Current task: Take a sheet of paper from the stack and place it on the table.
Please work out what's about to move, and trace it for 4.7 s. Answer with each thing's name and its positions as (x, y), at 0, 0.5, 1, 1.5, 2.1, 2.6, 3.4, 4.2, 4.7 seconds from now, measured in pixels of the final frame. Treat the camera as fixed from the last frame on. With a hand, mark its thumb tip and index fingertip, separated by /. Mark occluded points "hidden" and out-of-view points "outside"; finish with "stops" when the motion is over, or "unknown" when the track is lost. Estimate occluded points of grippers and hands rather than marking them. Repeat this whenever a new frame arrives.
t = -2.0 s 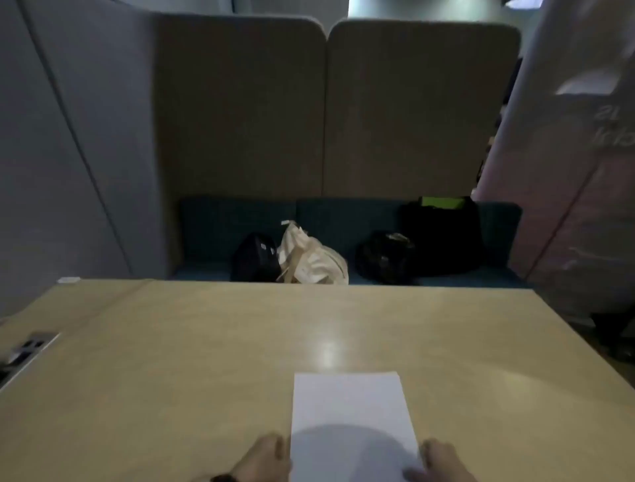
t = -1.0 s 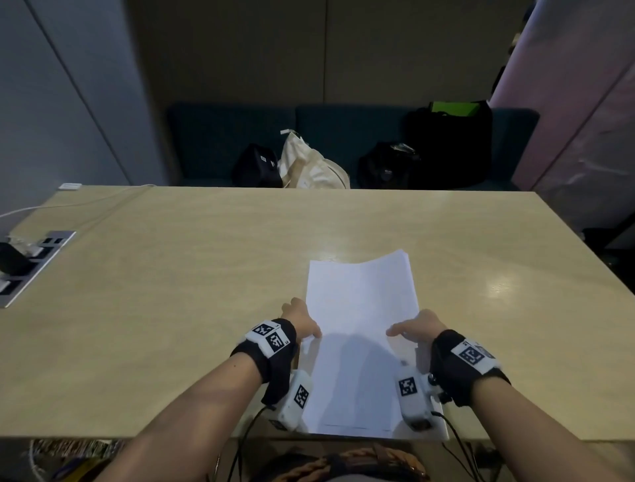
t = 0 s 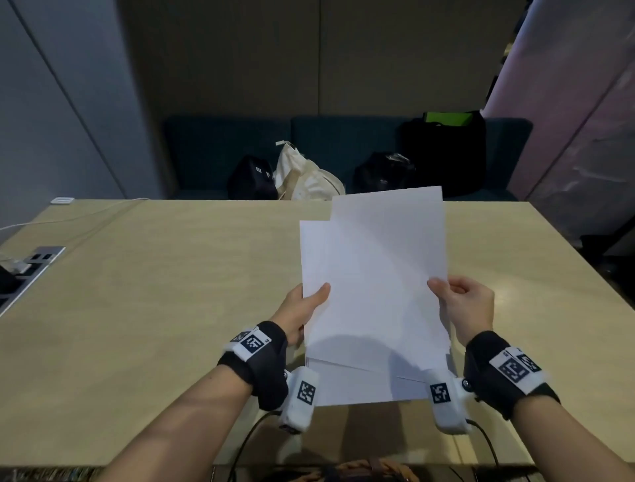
stack of white paper: (373, 308) (376, 291) (417, 264) (424, 277) (430, 275) (430, 279) (429, 261) (390, 269) (349, 256)
white paper sheet: hidden (469, 264) (490, 283) (515, 256) (523, 243) (525, 244) (532, 240) stops
white paper sheet: hidden hidden hidden hidden hidden hidden hidden (440, 238) (426, 249)
left hand: (331, 286)/(333, 283) (338, 271)/(341, 273) (384, 248)/(382, 252) (395, 257)/(390, 261) (399, 256)/(396, 259) (399, 258)/(395, 263) (399, 251)/(396, 251) (367, 252)/(360, 253) (321, 248)/(316, 251)
right hand: (430, 279)/(435, 277) (518, 260)/(513, 264) (527, 262)/(535, 252) (503, 273)/(510, 261) (520, 279)/(520, 261) (521, 280)/(522, 262) (480, 262)/(477, 257) (486, 237)/(488, 231) (452, 250)/(455, 246)

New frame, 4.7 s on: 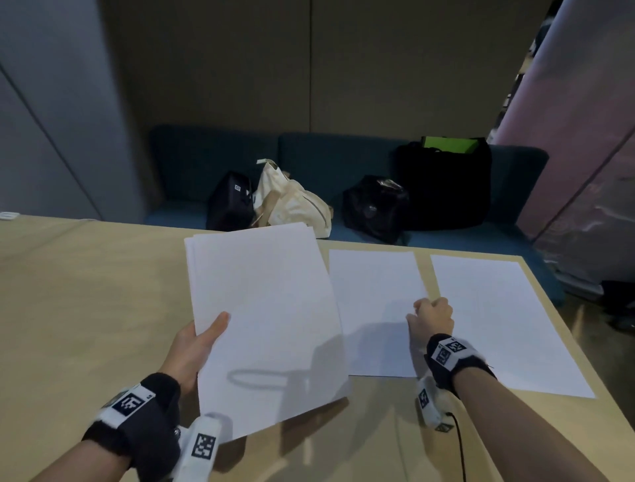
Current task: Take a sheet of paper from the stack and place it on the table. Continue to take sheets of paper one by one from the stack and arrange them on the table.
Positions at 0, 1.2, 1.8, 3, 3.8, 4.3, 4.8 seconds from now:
stack of white paper: (268, 323) (286, 341) (301, 342) (269, 329) (125, 314) (124, 303) (139, 310)
white paper sheet: (501, 318) (501, 318) (501, 315) (483, 306) stops
white paper sheet: (382, 310) (390, 299) stops
white paper sheet: hidden hidden hidden hidden (248, 303) (270, 306) (261, 296)
left hand: (227, 315)/(230, 312) (246, 326)/(249, 324) (260, 325)/(263, 322) (216, 308)/(227, 303) (91, 308)/(105, 298) (74, 302)/(91, 297) (93, 305)/(108, 298)
right hand: (412, 315)/(418, 309) (382, 334)/(392, 310) (452, 333)/(461, 340) (330, 302)/(337, 296) (299, 290)/(299, 286) (311, 307)/(316, 305) (243, 332)/(263, 310)

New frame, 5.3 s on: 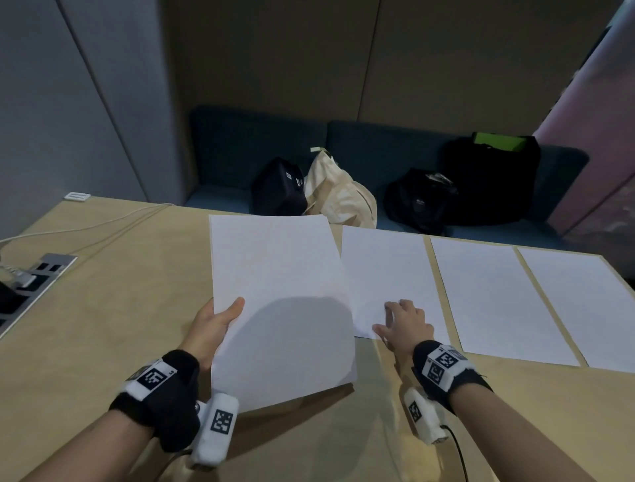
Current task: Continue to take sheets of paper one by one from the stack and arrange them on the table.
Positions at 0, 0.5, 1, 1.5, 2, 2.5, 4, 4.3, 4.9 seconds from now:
stack of white paper: (282, 308) (285, 311) (287, 310) (283, 299) (262, 292) (160, 282) (184, 280) (191, 282) (197, 285)
left hand: (243, 299)/(247, 292) (247, 301)/(250, 292) (248, 300)/(253, 293) (244, 293)/(243, 284) (206, 292)/(208, 285) (119, 292)/(126, 288) (134, 287)/(142, 283) (139, 287)/(148, 283) (147, 288)/(154, 283)
right hand: (377, 324)/(386, 308) (381, 322)/(389, 307) (378, 323)/(386, 306) (344, 299)/(349, 288) (337, 281)/(339, 269) (332, 270)/(328, 264) (287, 301)/(287, 287) (286, 301)/(287, 288) (283, 268)/(278, 281)

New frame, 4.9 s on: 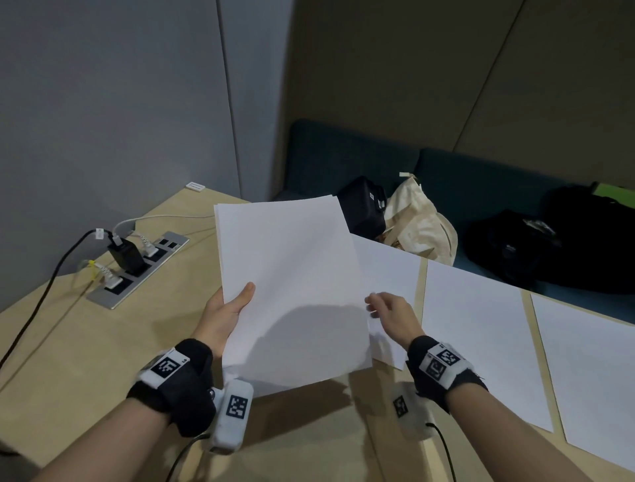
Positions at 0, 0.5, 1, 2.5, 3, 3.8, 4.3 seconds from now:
stack of white paper: (293, 291) (279, 297) (263, 293) (160, 271) (183, 277) (177, 284) (178, 284)
left hand: (253, 285)/(256, 280) (239, 294)/(240, 286) (226, 291)/(225, 283) (108, 291)/(123, 293) (131, 291)/(141, 289) (125, 296)/(135, 292) (126, 295)/(136, 292)
right hand: (372, 293)/(363, 304) (344, 295)/(346, 289) (323, 286)/(331, 286) (316, 262)/(316, 249) (289, 270)/(302, 268) (279, 311)/(271, 285) (275, 306)/(273, 280)

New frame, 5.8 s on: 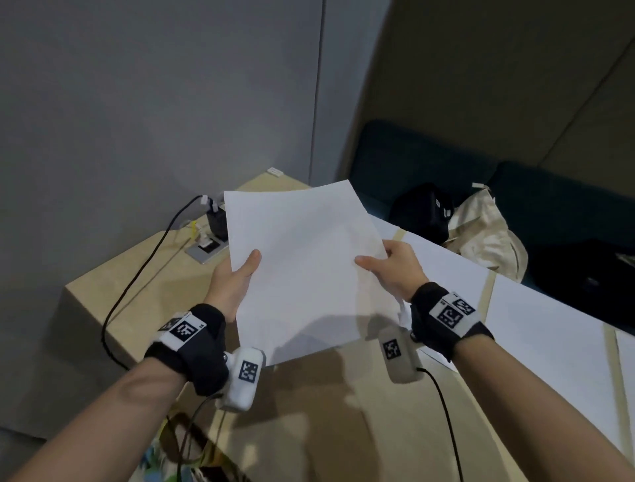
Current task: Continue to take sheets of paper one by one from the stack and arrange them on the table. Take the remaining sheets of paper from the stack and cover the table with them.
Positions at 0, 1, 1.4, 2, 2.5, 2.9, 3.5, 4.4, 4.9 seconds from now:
stack of white paper: (308, 268) (385, 350) (385, 343) (423, 307) (426, 341) (432, 336) (436, 345) (438, 347) (426, 339)
white paper sheet: hidden hidden hidden (259, 357) (242, 335) (238, 331) (246, 328) (242, 324) (222, 313)
left hand: (259, 252)/(260, 248) (313, 318)/(315, 321) (312, 298)/(305, 310) (212, 328)/(221, 325) (282, 386)/(267, 322) (273, 383)/(264, 318) (277, 383)/(271, 320) (269, 381)/(266, 318) (333, 301)/(340, 325)
right hand: (356, 259)/(359, 257) (447, 359)/(444, 348) (454, 346)/(449, 326) (475, 325)/(475, 307) (483, 347)/(485, 330) (489, 345)/(492, 330) (496, 351)/(498, 337) (495, 347)/(496, 329) (491, 338)/(486, 317)

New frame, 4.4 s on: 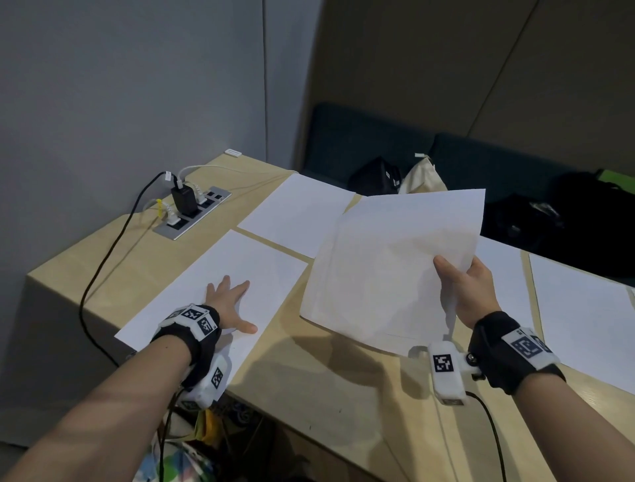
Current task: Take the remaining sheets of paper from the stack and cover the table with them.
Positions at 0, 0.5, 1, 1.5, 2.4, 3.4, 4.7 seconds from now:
stack of white paper: (395, 270) (385, 263) (419, 276) (477, 282) (507, 313) (501, 317) (602, 372)
white paper sheet: (218, 301) (201, 295) stops
white paper sheet: hidden hidden hidden (343, 367) (332, 361) (334, 365) (334, 355)
left hand: (255, 330)/(244, 280) (305, 244)/(314, 267) (351, 245)/(341, 242) (301, 314)/(296, 305) (364, 380)/(345, 326) (370, 375)/(345, 322) (423, 364)/(417, 349)
right hand: (436, 259)/(437, 248) (432, 250)/(428, 238) (471, 277)/(467, 270) (518, 300)/(520, 291) (547, 339)/(547, 331) (542, 344)/(540, 334) outside

